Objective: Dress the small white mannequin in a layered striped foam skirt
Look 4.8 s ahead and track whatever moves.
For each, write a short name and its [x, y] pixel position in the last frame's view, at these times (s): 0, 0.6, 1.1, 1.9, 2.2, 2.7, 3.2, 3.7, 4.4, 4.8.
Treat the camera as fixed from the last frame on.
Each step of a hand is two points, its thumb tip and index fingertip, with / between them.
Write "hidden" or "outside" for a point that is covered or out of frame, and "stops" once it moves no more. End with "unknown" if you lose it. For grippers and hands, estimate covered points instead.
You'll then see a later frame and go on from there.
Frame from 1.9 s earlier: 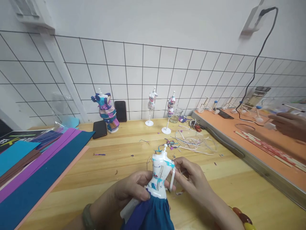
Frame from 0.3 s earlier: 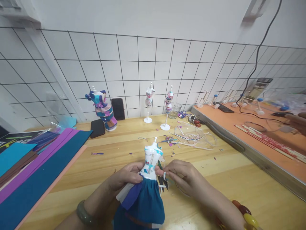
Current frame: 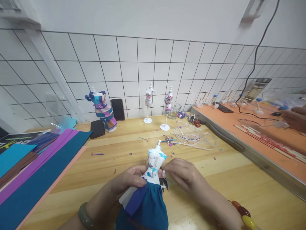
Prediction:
purple and white pleated skirt piece: [133, 198] [133, 198] [138, 204] [137, 199] [138, 197] [134, 202] [133, 201] [131, 202] [128, 200] [129, 199]
yellow-handled thread snips: [164, 182] [164, 182] hidden hidden hidden hidden hidden hidden [169, 164] [193, 175]
white tape backing strip: [164, 174] [160, 176] [163, 178] [164, 178] [164, 177] [160, 183] stops
left hand: [145, 186]/[162, 173] [147, 183]/[160, 171] [152, 188]/[164, 176] [151, 184]/[164, 173] [151, 180]/[163, 170] [148, 187]/[162, 177] [148, 187]/[161, 178] [146, 189]/[162, 177] [143, 187]/[160, 173] [143, 186]/[159, 174]
right hand: [170, 172]/[161, 170] [164, 174]/[160, 169] [162, 171]/[162, 179] [167, 163]/[165, 171] [169, 162]/[163, 170] [166, 167]/[159, 176] [165, 160]/[158, 159] [161, 164]/[157, 167] [173, 164]/[169, 162] [197, 178]/[184, 174]

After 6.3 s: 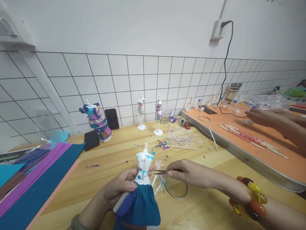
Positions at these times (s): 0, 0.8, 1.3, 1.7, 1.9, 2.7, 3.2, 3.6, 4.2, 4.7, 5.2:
small white mannequin with teal layered skirt: [142, 185] [137, 179] [132, 177] [125, 188] [126, 192] [134, 177] [132, 169] [137, 172] [144, 170] [150, 165] [148, 169]
purple and white pleated skirt piece: [124, 203] [122, 196] [116, 195] [100, 212] [102, 215] [120, 201] [121, 189] [131, 193] [142, 189] [141, 176] [140, 191]
yellow-handled thread snips: [165, 172] [181, 181] [181, 183] [192, 190] stops
thin roll of double-sided tape: [176, 186] [182, 170] stops
left hand: [137, 189]/[151, 173] [132, 181]/[146, 166] [125, 181]/[141, 162] [115, 193]/[138, 168] [116, 199]/[140, 178] [128, 183]/[142, 165] [127, 175]/[139, 156] [136, 175]/[144, 162] [142, 170]/[147, 156] [147, 174]/[139, 172] [141, 175]/[140, 177]
right hand: [168, 175]/[168, 180] [189, 182]/[185, 184] [183, 178]/[185, 178] [150, 161]/[148, 165] [144, 161]/[144, 170] [147, 164]/[146, 166] [152, 163]/[151, 165] [153, 164]/[156, 141] [148, 164]/[159, 138] [152, 160]/[168, 136] [149, 167]/[166, 140]

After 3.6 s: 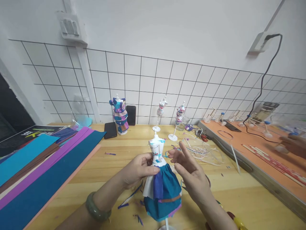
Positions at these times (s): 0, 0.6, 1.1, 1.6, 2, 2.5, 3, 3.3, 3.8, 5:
small white mannequin with teal layered skirt: [160, 167] [166, 168] [171, 165] [170, 168] [172, 165] [171, 166] stops
purple and white pleated skirt piece: [154, 185] [163, 185] [163, 173] [162, 186] [161, 179] [160, 181] [161, 180] [162, 181] stops
left hand: [161, 170]/[166, 160] [168, 167]/[170, 156] [169, 173]/[162, 169] [163, 172]/[161, 173] [164, 170]/[163, 172] [168, 169]/[162, 171] [169, 167]/[163, 170] [169, 167]/[164, 171] stops
right hand: [177, 164]/[181, 144] [171, 163]/[181, 142] [174, 161]/[192, 142] [172, 167]/[191, 145] [174, 162]/[191, 142] [173, 162]/[190, 142] [176, 161]/[188, 141] [183, 164]/[176, 160] [175, 169]/[168, 167] [173, 167]/[165, 163]

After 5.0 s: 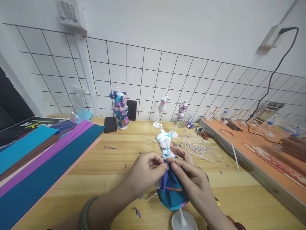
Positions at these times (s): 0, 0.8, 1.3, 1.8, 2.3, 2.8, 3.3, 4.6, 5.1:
purple and white pleated skirt piece: [163, 178] [161, 178] [161, 177] [160, 178] [161, 175] [161, 174] [159, 175] [166, 175] [170, 176]
left hand: [168, 165]/[165, 168] [167, 164]/[164, 167] [167, 163]/[164, 166] [168, 163]/[163, 165] [168, 160]/[164, 163] stops
right hand: [174, 164]/[165, 159] [173, 169]/[165, 158] [174, 173]/[164, 160] [172, 173]/[162, 160] [172, 172]/[164, 159] [173, 175]/[163, 158] [172, 175]/[163, 158] [173, 162]/[170, 148] [172, 163]/[170, 148]

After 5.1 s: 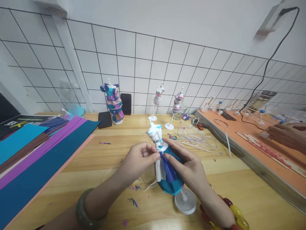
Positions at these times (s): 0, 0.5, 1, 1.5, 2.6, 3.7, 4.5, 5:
purple and white pleated skirt piece: [164, 168] [162, 167] [162, 168] [159, 170] [160, 172] [155, 170] [160, 172] [158, 177]
left hand: [163, 154]/[158, 153] [164, 156]/[158, 154] [163, 155]/[158, 154] [162, 157]/[157, 155] [162, 157]/[159, 156] [164, 157]/[159, 161] [163, 158]/[161, 162] [161, 160]/[161, 166]
right hand: [167, 155]/[164, 141] [168, 154]/[165, 141] [167, 155]/[164, 141] [178, 152]/[172, 137] [167, 156]/[167, 136] [166, 155]/[169, 137] stops

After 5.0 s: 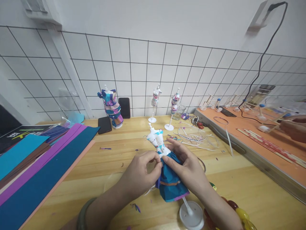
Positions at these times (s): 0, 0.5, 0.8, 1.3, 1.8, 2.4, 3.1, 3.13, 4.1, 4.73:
small white mannequin with teal layered skirt: [166, 159] [166, 159] [167, 159] [164, 159] [163, 159] [151, 154] [151, 154] [151, 153] [149, 149] [147, 147]
purple and white pleated skirt piece: [158, 181] [160, 178] [160, 175] [157, 177] [156, 175] [145, 166] [147, 169] [146, 168] hidden [134, 161]
left hand: [160, 163]/[161, 169] [159, 162]/[161, 169] [160, 158]/[156, 162] [160, 157]/[154, 155] [161, 157]/[154, 149] [151, 148]/[145, 136] [152, 149]/[148, 138] [151, 149]/[147, 138] unknown
right hand: [165, 156]/[167, 140] [164, 158]/[167, 139] [165, 158]/[168, 139] [166, 158]/[166, 139] [166, 157]/[167, 138] [162, 178]/[157, 172] [163, 181]/[154, 181] [163, 180]/[154, 179] [167, 171]/[165, 164] [178, 158]/[171, 147]

